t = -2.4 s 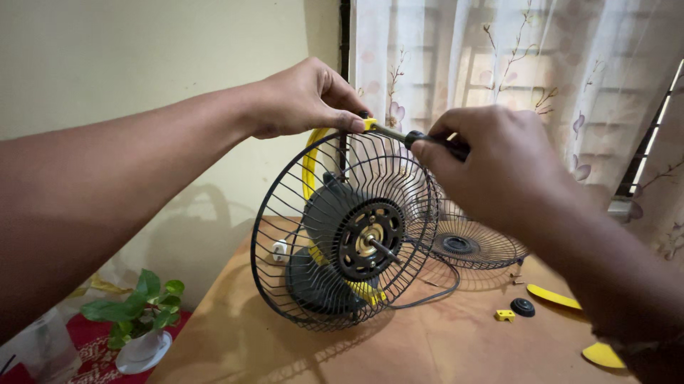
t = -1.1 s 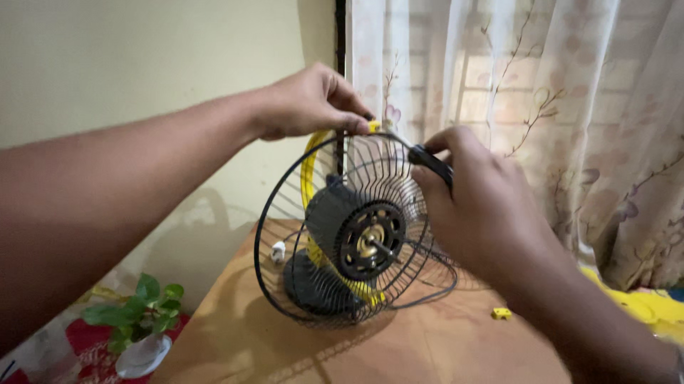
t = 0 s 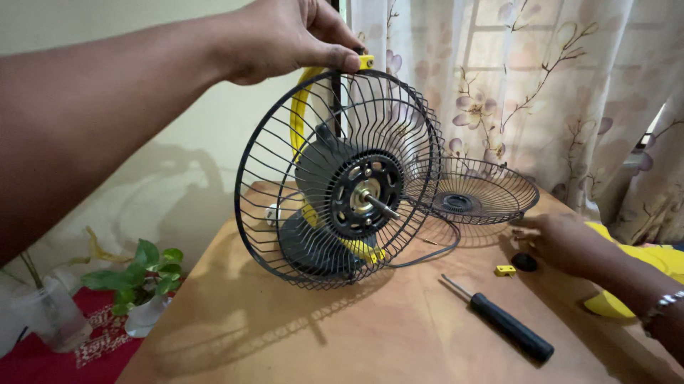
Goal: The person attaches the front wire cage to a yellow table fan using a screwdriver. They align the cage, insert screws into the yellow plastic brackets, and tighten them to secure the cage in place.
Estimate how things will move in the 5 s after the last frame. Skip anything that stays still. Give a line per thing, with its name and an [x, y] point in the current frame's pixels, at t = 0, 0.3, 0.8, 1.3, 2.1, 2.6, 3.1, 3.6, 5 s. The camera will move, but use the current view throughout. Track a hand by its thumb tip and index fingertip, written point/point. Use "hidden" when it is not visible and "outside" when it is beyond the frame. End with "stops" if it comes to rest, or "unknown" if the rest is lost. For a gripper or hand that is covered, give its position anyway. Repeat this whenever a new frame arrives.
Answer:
black-handled screwdriver: [498, 319] [498, 319] [498, 319] [498, 319] [498, 319] [498, 319] [498, 319] [438, 328] [413, 83]
small metal screw: hidden hidden [554, 212] [380, 54] [375, 60] [372, 60] hidden hidden hidden
right hand: [527, 246]/[516, 229] [526, 247]/[524, 245] [563, 216]/[561, 207] [386, 65]/[389, 52] [375, 70]/[384, 62] [372, 70]/[379, 62] [446, 78]/[454, 54] [436, 330]/[448, 317] [422, 116]/[412, 94]

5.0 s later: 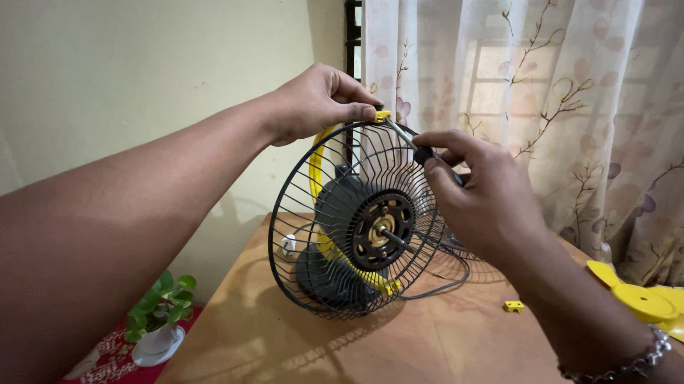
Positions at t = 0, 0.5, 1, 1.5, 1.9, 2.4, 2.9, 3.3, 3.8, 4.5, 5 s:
black-handled screwdriver: [425, 157] [416, 133] [434, 140] [431, 134] [431, 128] [426, 128] [432, 122] [436, 125] [431, 141] [445, 135] [448, 118]
right hand: [429, 166]/[421, 146] [440, 152]/[420, 139] [420, 154]/[437, 120] [420, 148]/[436, 116] [430, 151]/[444, 117] [440, 120]/[456, 129] [442, 133]/[460, 136] [440, 143]/[451, 120] [437, 141]/[452, 153] [447, 127]/[448, 151] [437, 130]/[458, 128]

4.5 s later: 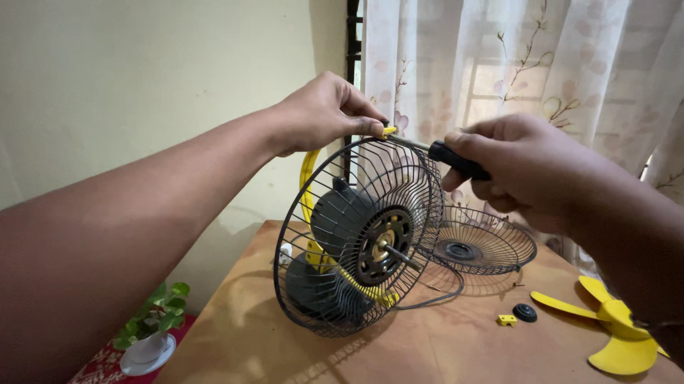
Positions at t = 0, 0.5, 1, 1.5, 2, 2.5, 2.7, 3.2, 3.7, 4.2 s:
black-handled screwdriver: [445, 155] [448, 142] [445, 160] [446, 154] [452, 144] [452, 166] [447, 163] [443, 155] [440, 153] [445, 147]
right hand: [444, 143]/[445, 166] [435, 147]/[455, 145] [436, 179]/[453, 155] [442, 152]/[455, 169] [447, 160]/[457, 148] [454, 147]/[445, 164] [440, 180]/[453, 167] [439, 162]/[441, 156] [443, 174]/[450, 156] [442, 159]/[443, 143]

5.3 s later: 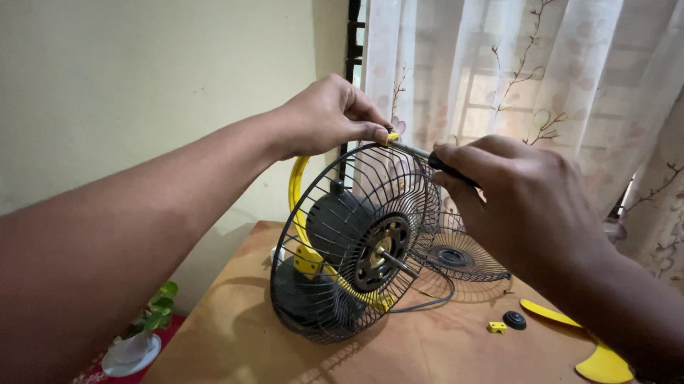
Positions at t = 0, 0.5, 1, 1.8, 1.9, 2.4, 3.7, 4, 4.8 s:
black-handled screwdriver: [441, 162] [457, 171] [453, 161] [452, 173] [444, 166] [449, 153] [531, 328] [494, 339] hidden
left hand: [386, 137]/[390, 130] [390, 138]/[395, 131] [397, 138]/[398, 129] [392, 135]/[393, 127] [392, 132]/[394, 125] [393, 134]/[396, 128] [372, 165]/[324, 128] [355, 167]/[303, 156] [324, 353]/[287, 286]
right hand: [436, 175]/[439, 160] [466, 157]/[467, 167] [452, 175]/[461, 158] [455, 159]/[451, 183] [446, 181]/[447, 179] [448, 160]/[449, 157] [533, 344]/[532, 325] [491, 332]/[496, 304] [408, 268]/[384, 271]

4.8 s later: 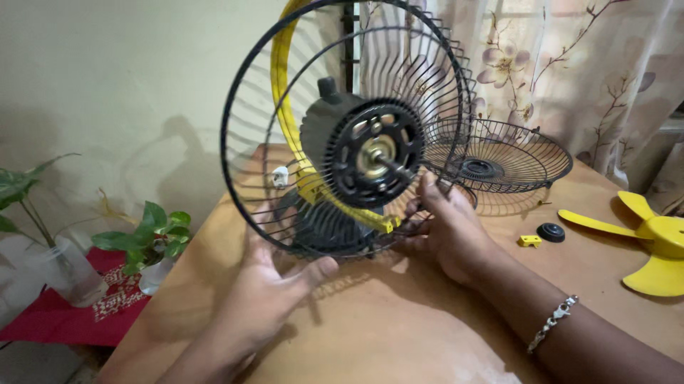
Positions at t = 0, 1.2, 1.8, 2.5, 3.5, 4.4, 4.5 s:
table fan with black wire cage: [353, 144] [335, 129] [332, 131] [326, 141] [332, 139] [336, 138] [339, 139]
small yellow plastic bracket: [529, 241] [529, 241] [529, 241] [529, 241] [529, 241] [520, 268] [518, 268]
left hand: [330, 265]/[289, 201] [385, 271]/[361, 233] [378, 270]/[351, 236] [347, 244]/[348, 229] [342, 245]/[347, 239] [345, 242]/[348, 231] [346, 243]/[348, 233]
right hand: [427, 174]/[399, 181] [423, 146]/[394, 164] [420, 151]/[393, 162] [416, 161]/[391, 173] [485, 210]/[461, 200] [512, 253]/[510, 243] [513, 254]/[511, 244]

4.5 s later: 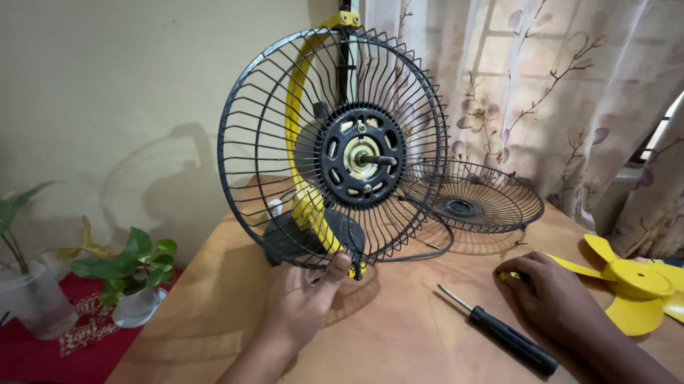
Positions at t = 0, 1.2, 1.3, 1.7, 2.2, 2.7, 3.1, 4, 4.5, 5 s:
table fan with black wire cage: [342, 158] [345, 155] [345, 158] [329, 160] [342, 162] [339, 160] [340, 159] [332, 157] [331, 156] [326, 162]
small yellow plastic bracket: [510, 275] [508, 272] [510, 275] [469, 259] [371, 274] [365, 270] [360, 273] [356, 270] stops
left hand: [345, 255]/[345, 249] [348, 252]/[349, 253] [348, 252]/[347, 260] [338, 253]/[346, 248] [345, 251]/[340, 272] [344, 251]/[334, 278] [344, 251]/[340, 276] [344, 254]/[349, 253] [342, 258]/[341, 255] [355, 278]/[353, 263]
right hand: [501, 280]/[499, 272] [506, 279]/[507, 267] [506, 279]/[509, 268] [473, 272]/[466, 256] [376, 282]/[375, 275] [376, 274]/[371, 278] [370, 276]/[368, 275] [367, 268]/[361, 273] [369, 267]/[362, 274] [363, 268]/[358, 279]

